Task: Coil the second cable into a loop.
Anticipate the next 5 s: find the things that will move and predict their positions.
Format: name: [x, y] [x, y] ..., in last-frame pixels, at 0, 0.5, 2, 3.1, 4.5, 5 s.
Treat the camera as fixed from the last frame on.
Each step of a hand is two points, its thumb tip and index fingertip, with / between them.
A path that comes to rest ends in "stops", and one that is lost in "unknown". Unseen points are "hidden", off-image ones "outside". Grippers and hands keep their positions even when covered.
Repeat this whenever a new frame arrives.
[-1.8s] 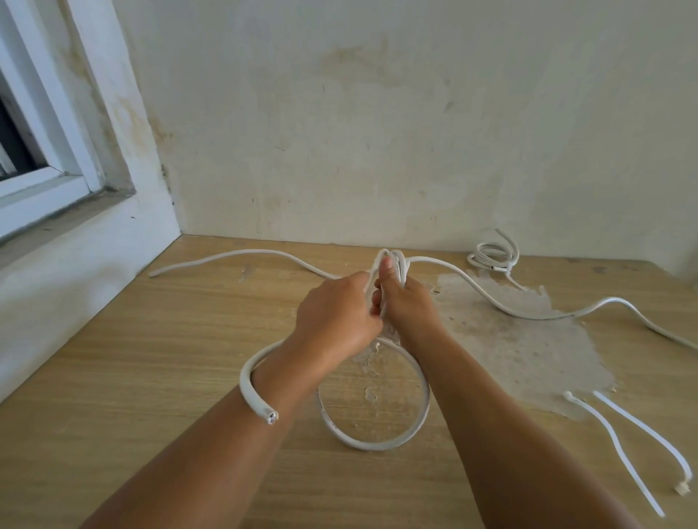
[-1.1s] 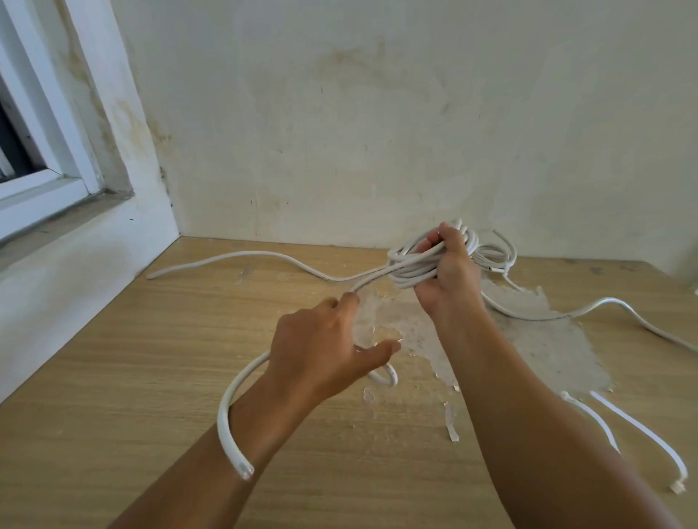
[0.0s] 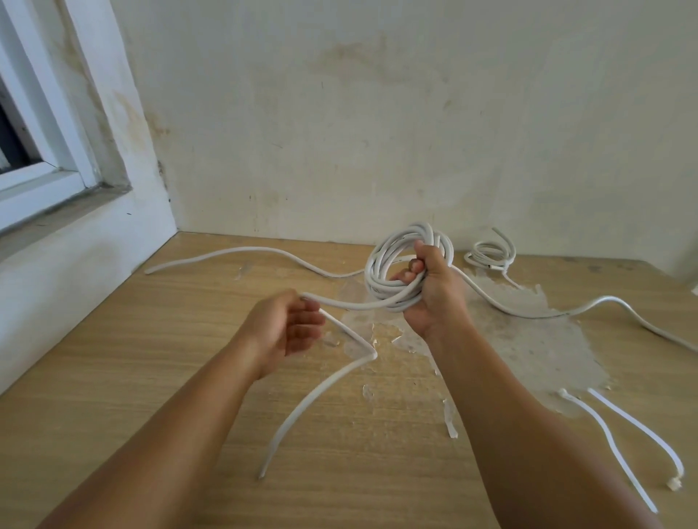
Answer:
long white cable: [401, 268] [365, 300] [356, 322] [348, 297] [398, 279] [398, 263]
left hand: [305, 305]/[322, 314] [318, 263]/[321, 268] [362, 252]/[353, 264] [304, 237]/[278, 199] [376, 310]/[388, 326] [362, 359]/[372, 364]
right hand: [411, 246]/[415, 256] [386, 282]/[394, 292] [353, 305]/[354, 317] [335, 286]/[332, 299] [390, 244]/[392, 256] [418, 233]/[425, 242]

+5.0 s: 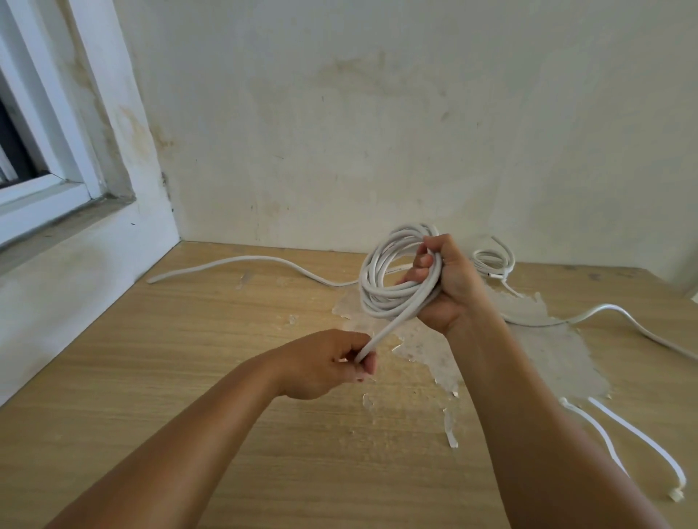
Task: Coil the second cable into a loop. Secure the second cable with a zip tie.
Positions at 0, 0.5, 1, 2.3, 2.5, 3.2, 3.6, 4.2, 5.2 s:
long white cable: [397, 273] [381, 281] [364, 293] [356, 342] [368, 331] [436, 359] [439, 359] [385, 340] [355, 337]
white zip tie: [610, 447] [610, 447] [610, 447] [610, 447] [610, 447] [610, 447] [552, 395] [459, 311] [362, 325]
left hand: [362, 368]/[372, 373] [322, 300]/[341, 293] [344, 299]/[296, 279] [363, 317]/[355, 240] [378, 311]/[366, 285] [430, 324]/[428, 292] [426, 320]/[421, 292] [370, 304]/[361, 278] [353, 309]/[341, 287]
right hand: [417, 243]/[424, 252] [409, 253]/[412, 264] [397, 271]/[392, 287] [369, 310]/[370, 279] [389, 303]/[392, 277] [460, 342]/[491, 308] [583, 409]/[566, 402] [454, 305]/[456, 304] [363, 328]/[373, 331]

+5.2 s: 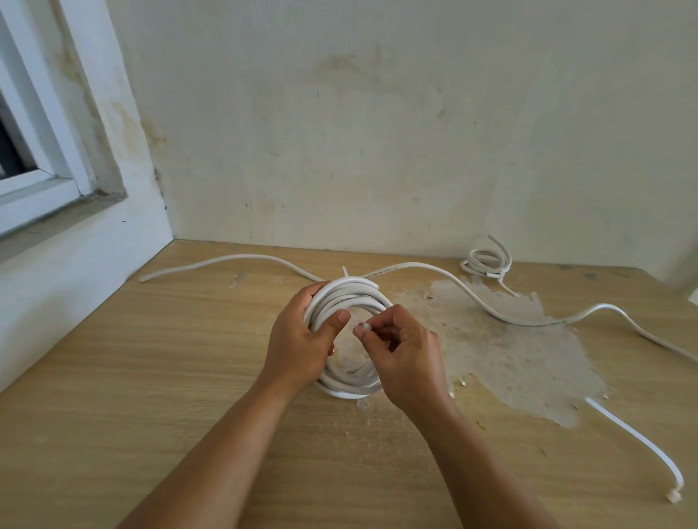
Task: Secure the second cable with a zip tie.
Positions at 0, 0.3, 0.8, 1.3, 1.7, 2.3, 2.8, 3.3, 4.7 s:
long white cable: [349, 336] [353, 338] [357, 341] [361, 334] [366, 337] [367, 344] [364, 345] [366, 348] [373, 348]
white zip tie: [356, 324] [354, 332] [327, 288] [359, 284] [376, 283] [375, 291] [369, 294] [367, 290] [386, 303]
left hand: [347, 308]/[335, 286] [353, 310]/[340, 287] [365, 315]/[344, 274] [368, 312]/[351, 262] [370, 314]/[368, 271] [378, 322]/[372, 276] [378, 315]/[368, 285] [380, 313]/[380, 283] [395, 321]/[387, 300]
right hand: [357, 327]/[368, 331] [358, 342]/[362, 335] [363, 318]/[374, 312] [372, 295]/[374, 289] [374, 290]/[383, 281] [372, 293]/[374, 287] [384, 294]/[381, 297] [373, 288]/[372, 284] [398, 284]/[393, 291]

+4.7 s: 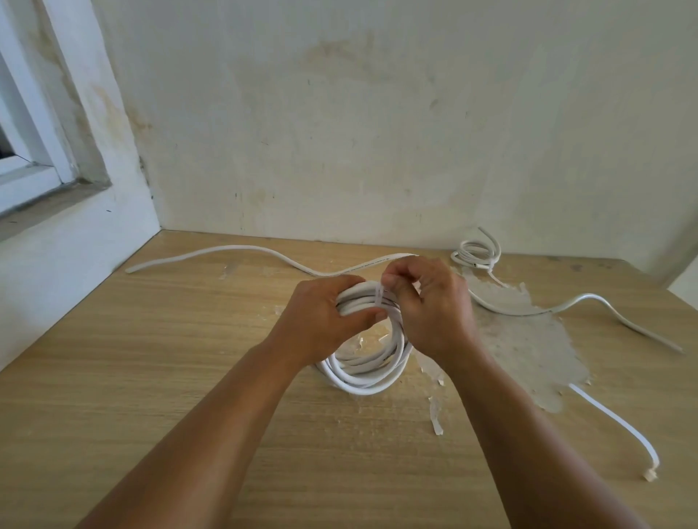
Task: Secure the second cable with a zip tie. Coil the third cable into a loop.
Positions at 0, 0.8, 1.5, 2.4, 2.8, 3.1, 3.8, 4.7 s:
long white cable: [365, 338] [360, 343] [394, 340] [550, 260] [547, 251] [537, 254] [551, 266] [551, 266]
white zip tie: [378, 293] [346, 280] [368, 278] [555, 232] [554, 239] [554, 244] [552, 253] [552, 253]
shorter white cable: [395, 256] [395, 256] [395, 256] [395, 256] [395, 256] [395, 256] [432, 259] [414, 242]
left hand: [387, 310]/[379, 290] [358, 295]/[356, 293] [379, 286]/[379, 293] [488, 309]/[482, 301] [502, 326]/[490, 324] [504, 324]/[496, 320] [493, 324]/[489, 322] [494, 311]/[471, 281]
right hand: [390, 274]/[385, 281] [385, 289]/[377, 279] [420, 319]/[426, 292] [583, 266]/[578, 269] [567, 264]/[584, 243] [544, 271]/[554, 266] [590, 267]/[586, 277] [605, 300]/[600, 307]

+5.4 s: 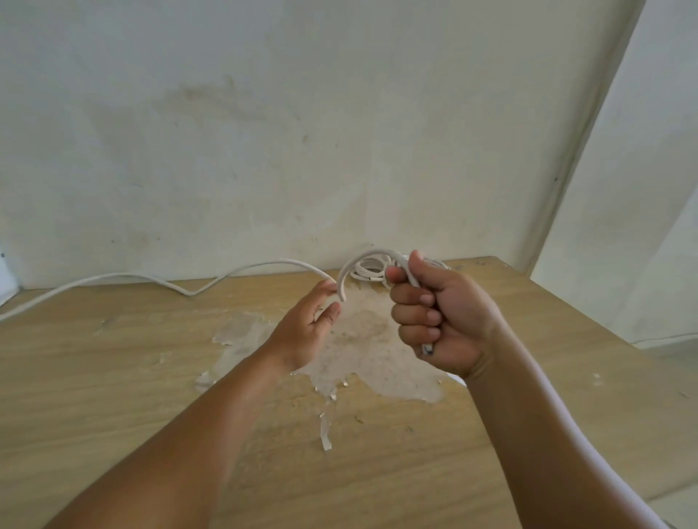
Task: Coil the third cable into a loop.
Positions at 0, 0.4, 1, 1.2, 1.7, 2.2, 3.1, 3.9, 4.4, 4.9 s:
shorter white cable: [294, 263] [275, 304] [239, 331] [250, 319] [201, 338] [146, 345] [261, 274] [302, 349] [314, 360] [271, 352]
left hand: [342, 304]/[348, 290] [332, 319]/[335, 337] [344, 343]/[341, 368] [329, 372]/[330, 381] [308, 343]/[310, 353] [273, 317]/[266, 331] [219, 322]/[217, 293] [292, 368]/[294, 341] [293, 366]/[277, 382] [265, 303]/[254, 309]
right hand: [408, 253]/[396, 275] [407, 237]/[389, 261] [324, 248]/[320, 266] [327, 242]/[324, 257] [322, 284]/[323, 304] [289, 339]/[295, 380] [355, 257]/[338, 287] [369, 253]/[348, 275] [331, 264]/[312, 289] [261, 324]/[249, 370]

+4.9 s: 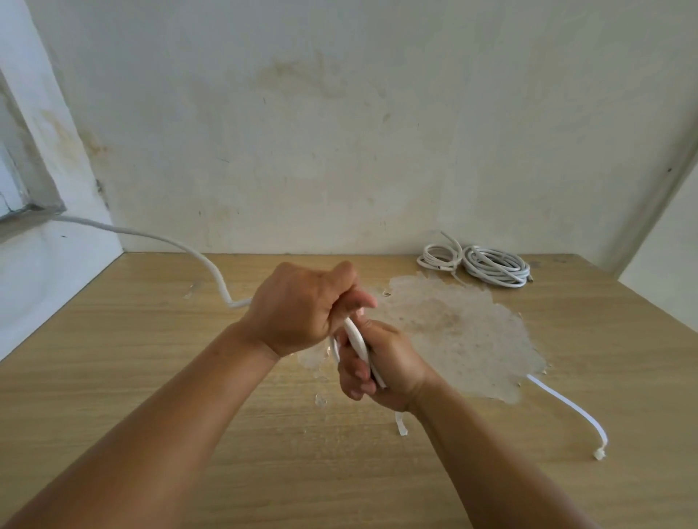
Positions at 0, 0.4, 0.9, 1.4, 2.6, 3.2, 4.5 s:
shorter white cable: [351, 333] [358, 323] [371, 296] [403, 269] [409, 284] [355, 323] [353, 290]
left hand: [370, 285]/[350, 290] [309, 252]/[300, 284] [322, 280]/[321, 312] [305, 289]/[312, 276] [355, 366]/[340, 376] [337, 283]/[327, 291] [354, 207]/[345, 261]
right hand: [352, 305]/[338, 349] [390, 283]/[370, 325] [417, 252]/[388, 288] [450, 237]/[429, 262] [452, 231]/[429, 260] [362, 283]/[347, 331] [372, 235]/[354, 266]

